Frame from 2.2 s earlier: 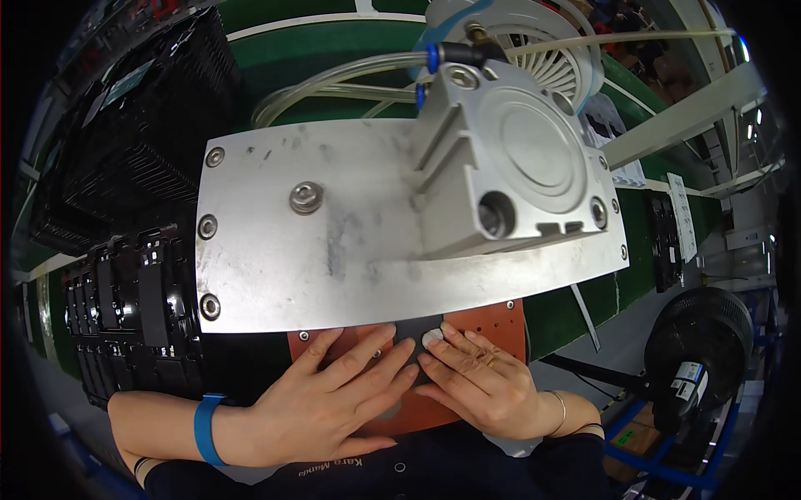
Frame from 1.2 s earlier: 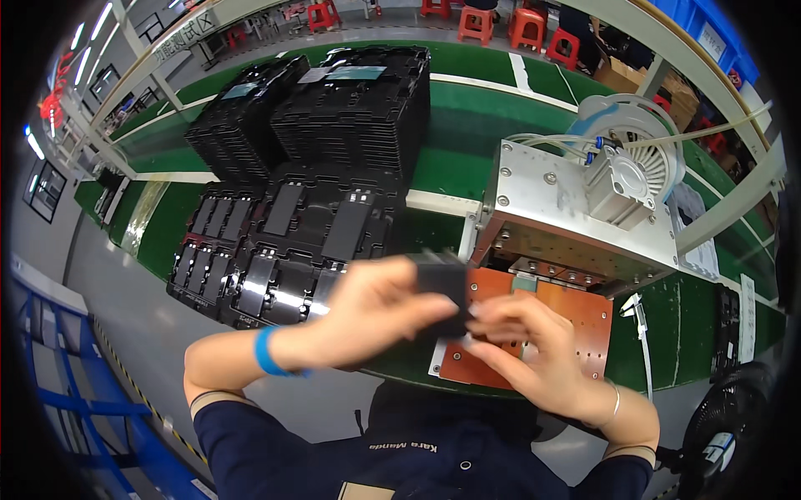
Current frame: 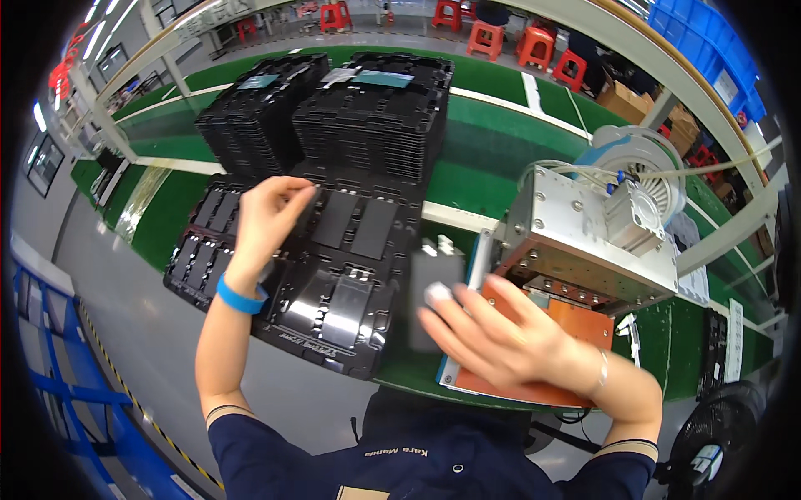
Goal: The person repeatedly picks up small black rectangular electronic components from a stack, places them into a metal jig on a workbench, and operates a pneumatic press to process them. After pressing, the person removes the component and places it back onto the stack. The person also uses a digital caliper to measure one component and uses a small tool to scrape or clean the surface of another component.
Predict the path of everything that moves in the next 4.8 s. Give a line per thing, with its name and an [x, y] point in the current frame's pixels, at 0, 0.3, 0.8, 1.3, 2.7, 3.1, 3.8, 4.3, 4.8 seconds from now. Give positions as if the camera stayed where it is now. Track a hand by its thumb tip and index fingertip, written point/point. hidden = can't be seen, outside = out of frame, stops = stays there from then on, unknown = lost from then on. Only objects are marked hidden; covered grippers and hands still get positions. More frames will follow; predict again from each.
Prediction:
black rectangular battery cell: [436, 295] [559, 348] [550, 348] [549, 349] [539, 355] [546, 339] [525, 350] [304, 298] [303, 299]
left hand: [307, 192]/[305, 187] [376, 266]/[374, 244] [500, 422]/[537, 370] [497, 426]/[535, 373] [504, 416]/[534, 360] [507, 410]/[533, 359] [520, 356]/[505, 355] [297, 294]/[289, 268] [277, 288]/[246, 280]
right hand: [461, 328]/[438, 310] [569, 383]/[559, 365] [553, 339]/[554, 319] [552, 341]/[548, 316] [538, 383]/[548, 361] [547, 389]/[552, 350] [538, 366]/[553, 346] [472, 401]/[471, 384] [487, 406]/[487, 390]

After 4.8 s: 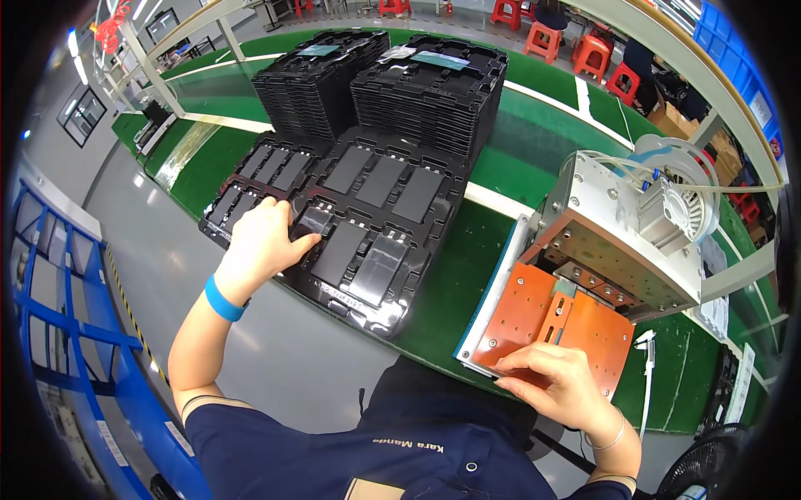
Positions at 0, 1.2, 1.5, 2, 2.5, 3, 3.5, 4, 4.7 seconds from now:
black rectangular battery cell: [307, 232] [573, 301] [565, 296] [567, 289] [571, 291] [569, 290] [560, 271] [569, 287] [567, 292]
left hand: [314, 240]/[284, 228] [531, 305]/[550, 282] [532, 306]/[545, 287] [531, 289]/[538, 273] [530, 299]/[544, 280] [529, 302]/[545, 280] [533, 282]/[541, 268] [534, 297]/[549, 276] [532, 304]/[547, 281]
right hand: [500, 386]/[503, 369] [562, 292]/[577, 282] [558, 295]/[568, 288] [551, 297]/[566, 295] [563, 293]/[580, 284] [561, 295]/[573, 291] [542, 307]/[557, 303] [557, 299]/[580, 275] [556, 298]/[573, 285]

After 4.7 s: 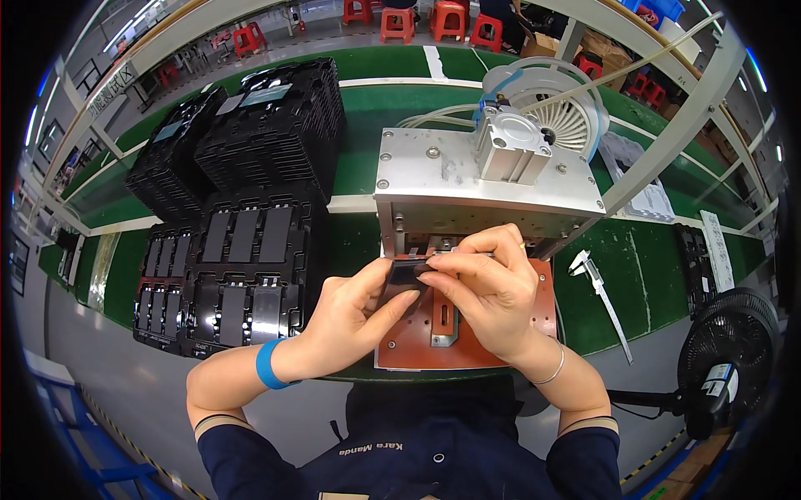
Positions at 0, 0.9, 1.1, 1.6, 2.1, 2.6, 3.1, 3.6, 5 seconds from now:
black rectangular battery cell: [403, 281] [404, 280] [408, 283] [410, 289] [407, 278] [403, 283] [409, 279] [413, 321] [368, 272]
left hand: [409, 294]/[415, 266] [409, 294]/[414, 264] [407, 294]/[414, 263] [412, 297]/[424, 268] [412, 293]/[418, 261] [410, 298]/[411, 281] [410, 296]/[415, 275] [402, 290]/[434, 268] [308, 226]/[356, 219]
right hand: [429, 279]/[436, 261] [429, 279]/[440, 267] [427, 286]/[435, 278] [431, 291]/[434, 283] [430, 281]/[440, 262] [425, 283]/[434, 267] [423, 287]/[430, 275] [430, 315]/[428, 307] [399, 337]/[411, 305]

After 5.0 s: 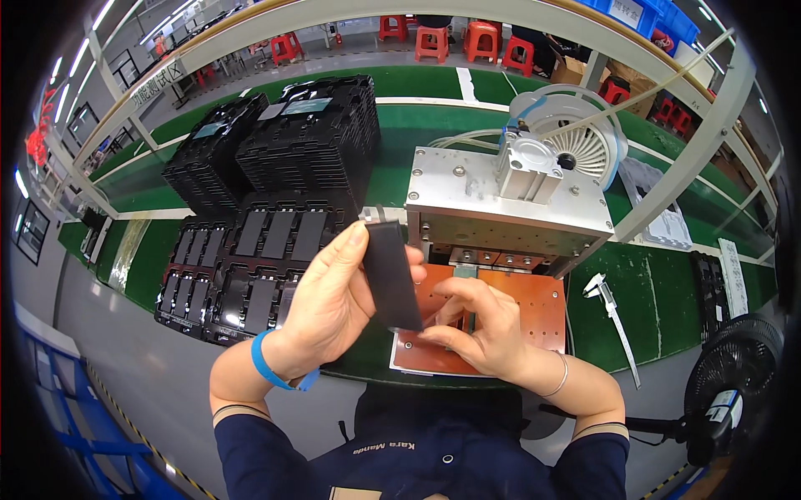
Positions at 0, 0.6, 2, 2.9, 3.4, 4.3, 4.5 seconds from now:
black rectangular battery cell: [392, 275] [383, 315] [315, 244] stops
clear plastic protective film: hidden hidden [458, 274] [454, 347] [428, 376] [485, 305] [483, 308]
left hand: [343, 228]/[385, 226] [392, 295]/[413, 260] [317, 239]/[295, 190] [430, 344]/[428, 330] [418, 394]/[408, 380] [306, 293]/[270, 283] [308, 294]/[274, 288]
right hand: [415, 337]/[429, 308] [416, 350]/[427, 343] [478, 270]/[488, 273] [474, 343]/[485, 328] [426, 395]/[426, 371] [478, 312]/[474, 308] [498, 304]/[498, 283]

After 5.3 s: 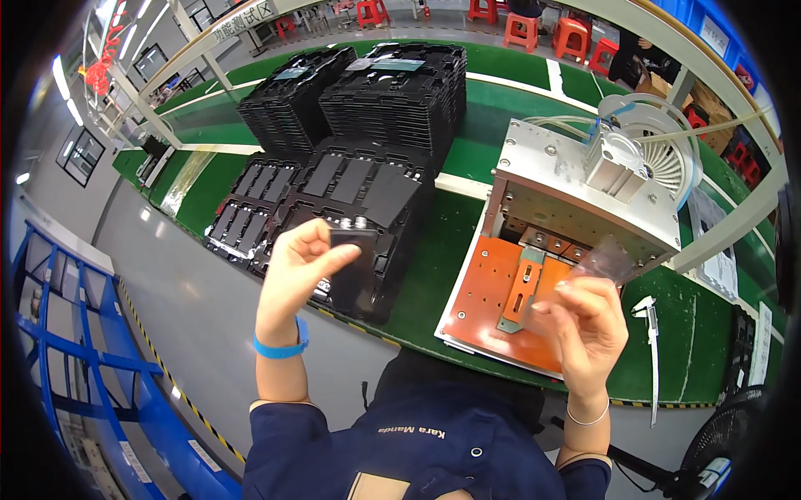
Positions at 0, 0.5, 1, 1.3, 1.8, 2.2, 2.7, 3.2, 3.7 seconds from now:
black rectangular battery cell: [353, 269] [490, 316] [486, 311] [488, 309] [500, 314] stops
clear plastic protective film: [586, 278] [531, 291] [541, 272] [540, 268] hidden hidden hidden hidden hidden
left hand: [355, 249]/[324, 257] [489, 308]/[461, 305] [489, 314]/[467, 307] [487, 317]/[466, 310] [491, 309]/[488, 301] [492, 309]/[508, 296] [493, 310]/[507, 291] [497, 312]/[508, 294] [490, 318]/[511, 288]
right hand: [560, 307]/[551, 286] [517, 315]/[527, 294] [504, 308]/[511, 297] [506, 307]/[512, 300] [509, 303]/[522, 298] [516, 314]/[520, 303] [521, 305]/[536, 274] [524, 313]/[522, 286] [515, 337]/[508, 326]

